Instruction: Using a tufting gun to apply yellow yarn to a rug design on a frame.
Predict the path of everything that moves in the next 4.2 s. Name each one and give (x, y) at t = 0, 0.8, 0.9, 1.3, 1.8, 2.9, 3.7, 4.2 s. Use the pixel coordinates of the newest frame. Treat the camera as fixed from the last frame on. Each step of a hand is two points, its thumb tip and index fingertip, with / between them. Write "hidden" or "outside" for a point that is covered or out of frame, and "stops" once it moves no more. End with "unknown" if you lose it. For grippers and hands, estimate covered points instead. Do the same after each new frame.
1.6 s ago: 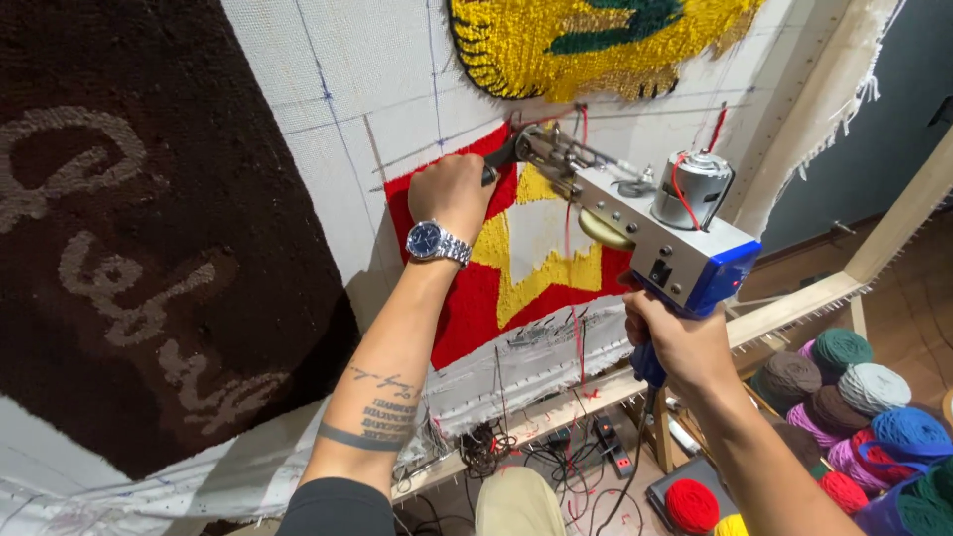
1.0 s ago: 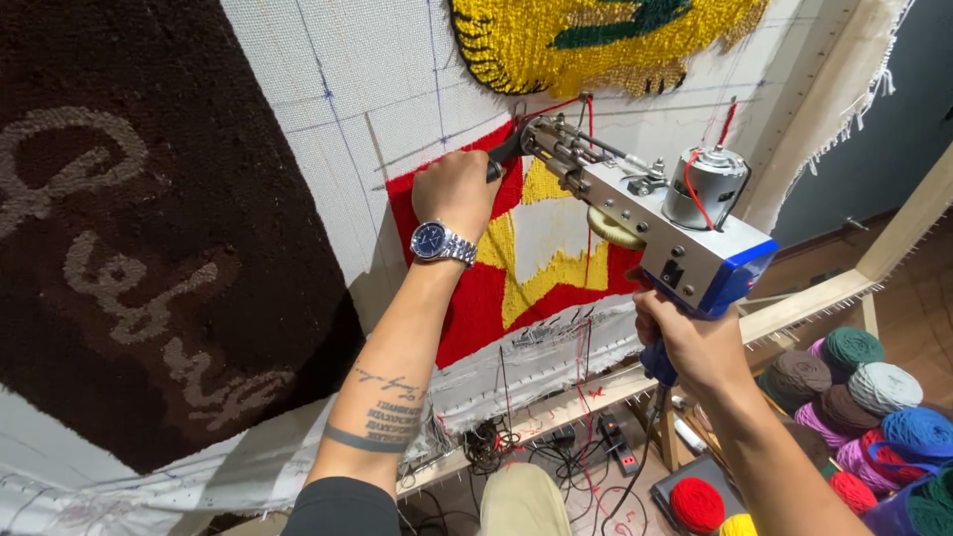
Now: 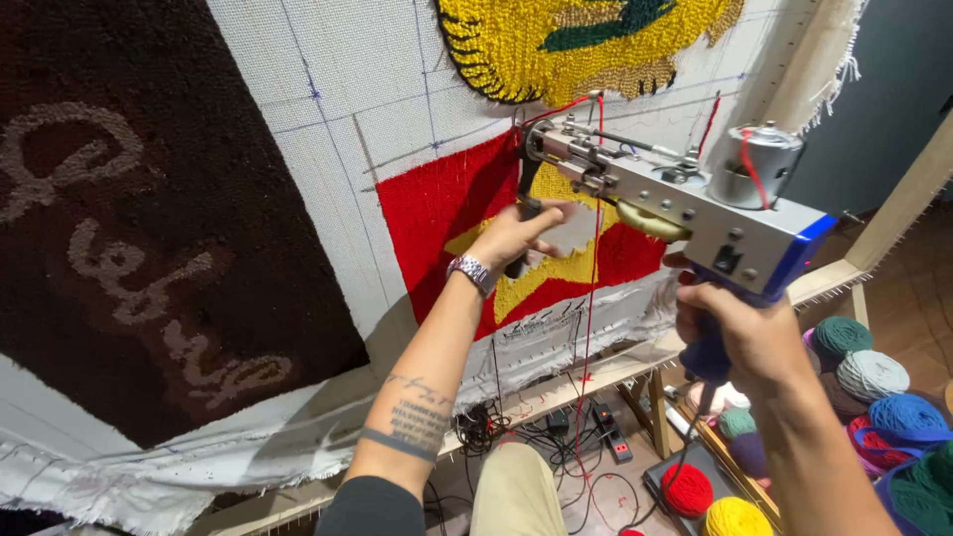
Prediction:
silver and blue tufting gun: (692, 216) (795, 248) (777, 252) (722, 268) (694, 261) (620, 256) (620, 258) (617, 249)
red yarn strand: (593, 283) (628, 332) (628, 336) (604, 351) (594, 339) (548, 316) stops
left hand: (559, 216)/(565, 209) (630, 269)/(636, 269) (627, 281)/(629, 285) (604, 298)/(610, 299) (594, 290)/(598, 285) (498, 239)/(486, 239) (495, 237)/(489, 239) (489, 228)/(482, 232)
right hand: (691, 295)/(689, 286) (811, 354)/(811, 331) (795, 357)/(785, 319) (743, 358)/(739, 347) (713, 343)/(711, 337) (606, 321)/(611, 323) (607, 321)/(603, 314) (603, 312)/(604, 312)

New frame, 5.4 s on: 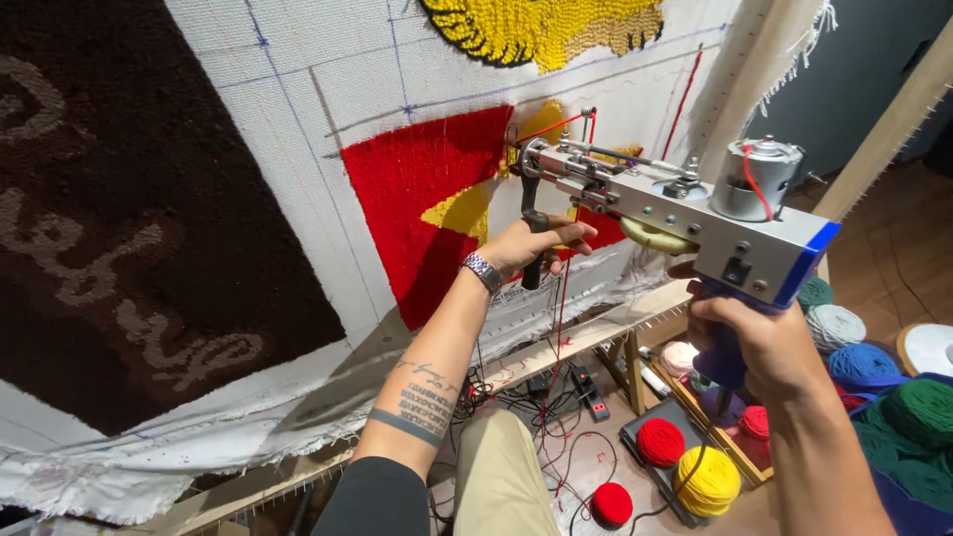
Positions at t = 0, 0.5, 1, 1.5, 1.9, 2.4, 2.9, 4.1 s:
silver and blue tufting gun: (688, 219) (720, 219) (740, 229) (733, 247) (722, 253) (696, 242) (695, 240) (656, 219)
red yarn strand: (564, 290) (580, 298) (600, 275) (601, 296) (601, 296) (601, 296) (566, 304) (549, 296)
left hand: (578, 230)/(590, 237) (591, 227)/(591, 234) (584, 220)/(593, 214) (491, 165)/(493, 150) (471, 154)/(475, 149) (569, 244)/(576, 229) (582, 259)/(579, 264) (568, 237)/(560, 227)
right hand: (705, 310)/(692, 281) (728, 318)/(721, 294) (746, 325)/(730, 290) (736, 340)/(732, 306) (731, 342)/(722, 313) (705, 326)/(693, 296) (711, 321)/(693, 294) (663, 301)/(667, 298)

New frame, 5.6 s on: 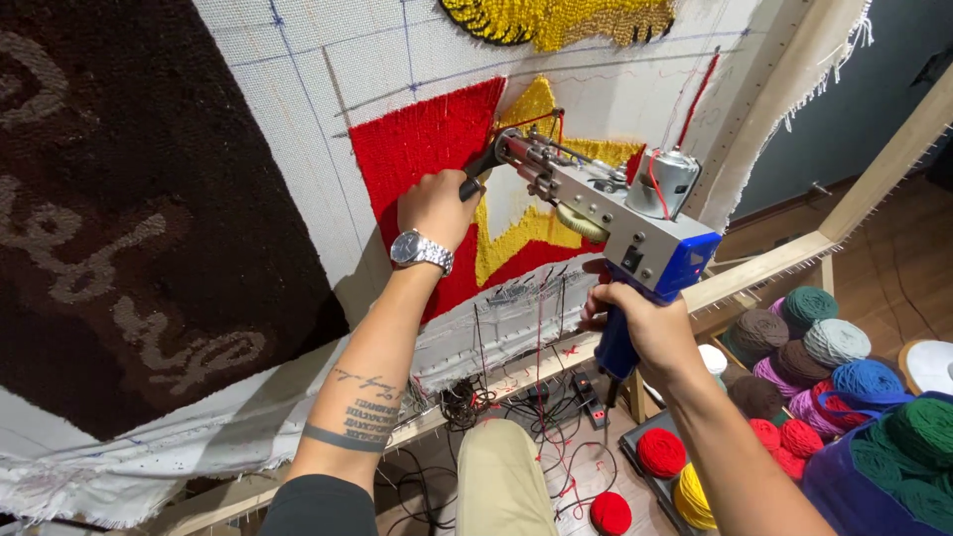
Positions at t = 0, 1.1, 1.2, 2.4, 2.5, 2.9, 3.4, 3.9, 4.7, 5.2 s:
silver and blue tufting gun: (614, 219) (614, 207) (613, 203) (617, 191) (617, 190) (617, 181) (616, 174) (622, 172) (773, 232) (791, 250)
red yarn strand: (542, 290) (542, 290) (542, 290) (542, 290) (542, 290) (542, 290) (542, 290) (542, 290) (610, 285) (626, 287)
left hand: (474, 196)/(466, 200) (472, 181)/(461, 185) (472, 178)/(461, 182) (468, 163)/(457, 161) (466, 159)/(455, 160) (467, 149)/(455, 146) (463, 140)/(453, 134) (469, 136)/(456, 129) (622, 229)/(624, 231) (633, 235)/(629, 235)
right hand: (590, 295)/(596, 284) (601, 281)/(596, 276) (600, 278)/(596, 276) (600, 267)/(595, 266) (601, 267)/(595, 263) (596, 261)/(593, 258) (591, 250)/(600, 262) (599, 248)/(606, 270) (769, 340)/(755, 317) (773, 349)/(762, 349)

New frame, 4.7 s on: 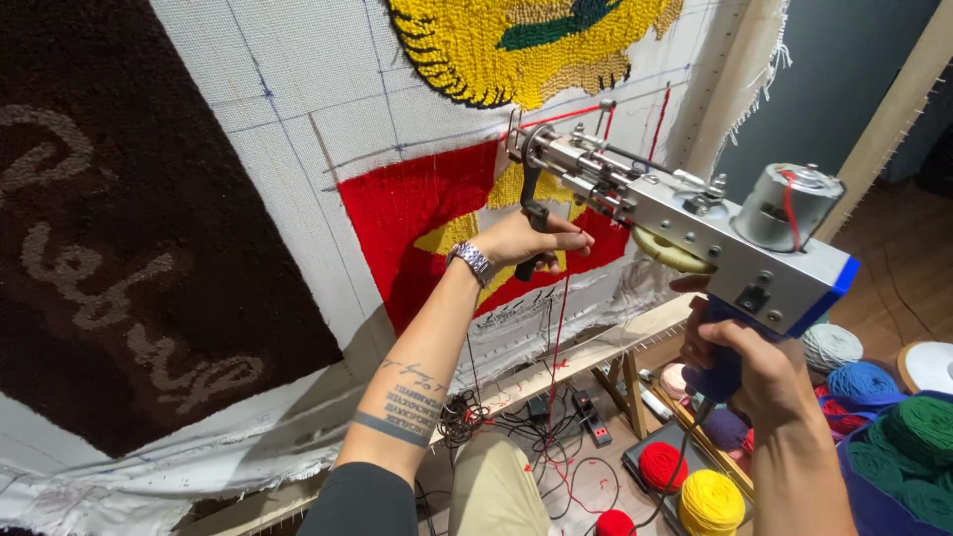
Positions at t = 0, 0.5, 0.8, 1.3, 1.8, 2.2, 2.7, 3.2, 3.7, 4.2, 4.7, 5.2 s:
silver and blue tufting gun: (707, 238) (730, 254) (750, 270) (693, 296) (699, 303) (693, 300) (697, 300) (700, 299) (697, 301) (699, 299) (698, 307) (701, 311)
red yarn strand: (564, 290) (583, 292) (599, 298) (592, 316) (592, 316) (592, 316) (592, 316) (592, 316) (592, 316) (592, 316) (573, 338) (570, 350)
left hand: (581, 243)/(586, 245) (594, 248)/(594, 248) (614, 255)/(611, 257) (495, 205)/(468, 180) (467, 192)/(469, 187) (487, 213)/(486, 210) (478, 196)/(481, 187) (533, 264)/(519, 261) (476, 191)/(478, 182) (500, 233)/(499, 247) (587, 290)/(585, 305) (596, 315)/(589, 320)
right hand: (709, 333)/(697, 314) (723, 344)/(714, 344) (744, 354)/(741, 375) (706, 379)/(704, 363) (713, 389)/(710, 375) (705, 382)/(704, 374) (707, 385)/(708, 367) (707, 381)/(707, 368) (711, 388)/(711, 369) (714, 384)/(711, 368) (715, 390)/(700, 365) (721, 394)/(703, 369)

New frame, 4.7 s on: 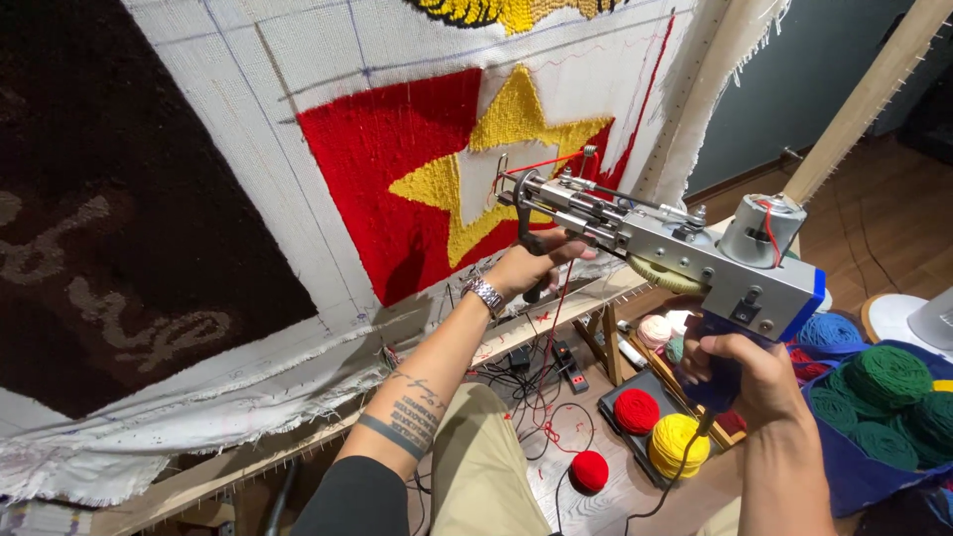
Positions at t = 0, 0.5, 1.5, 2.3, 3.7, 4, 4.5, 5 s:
silver and blue tufting gun: (697, 261) (699, 265) (699, 302) (581, 286) (608, 312) (612, 329) (619, 338) (614, 325)
red yarn strand: (563, 295) (559, 307) (575, 363) (527, 319) (540, 353) (505, 353) (500, 354) (531, 354)
left hand: (578, 242)/(574, 259) (586, 269)/(578, 275) (580, 269)/(579, 281) (490, 285)/(496, 293) (484, 295)/(480, 317) (485, 299)/(483, 321) (485, 301)/(481, 325) (490, 296)/(490, 320)
right hand: (710, 348)/(695, 322) (716, 352)/(698, 325) (565, 398)/(561, 397) (687, 294)/(685, 289) (565, 387)/(567, 393) (520, 350)/(522, 358) (515, 359)/(515, 363) (551, 381)/(550, 355)

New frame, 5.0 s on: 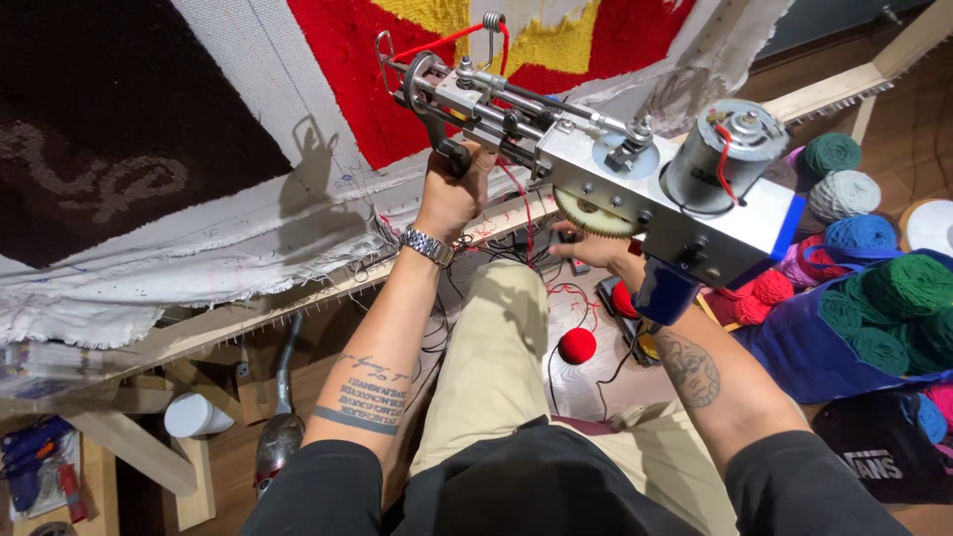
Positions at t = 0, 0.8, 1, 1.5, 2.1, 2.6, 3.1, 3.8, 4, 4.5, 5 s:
silver and blue tufting gun: (633, 186) (718, 142) (748, 147) outside outside outside outside outside outside outside outside
red yarn strand: (526, 205) (544, 245) (534, 236) (573, 130) (540, 110) (495, 43) stops
left hand: (489, 138)/(486, 169) (555, 137)/(568, 128) (573, 128)/(580, 115) (586, 26)/(578, 21) (557, 12)/(550, 21) outside/(532, 6) outside outside outside outside outside
right hand: (550, 251)/(554, 225) (742, 226)/(737, 211) (743, 231)/(746, 237) (752, 135)/(773, 160) (720, 113)/(739, 117) (694, 83)/(697, 83) (620, 71)/(645, 25) (581, 64)/(600, 88) (591, 49)/(594, 80) (588, 34)/(590, 63) (584, 20)/(587, 53)

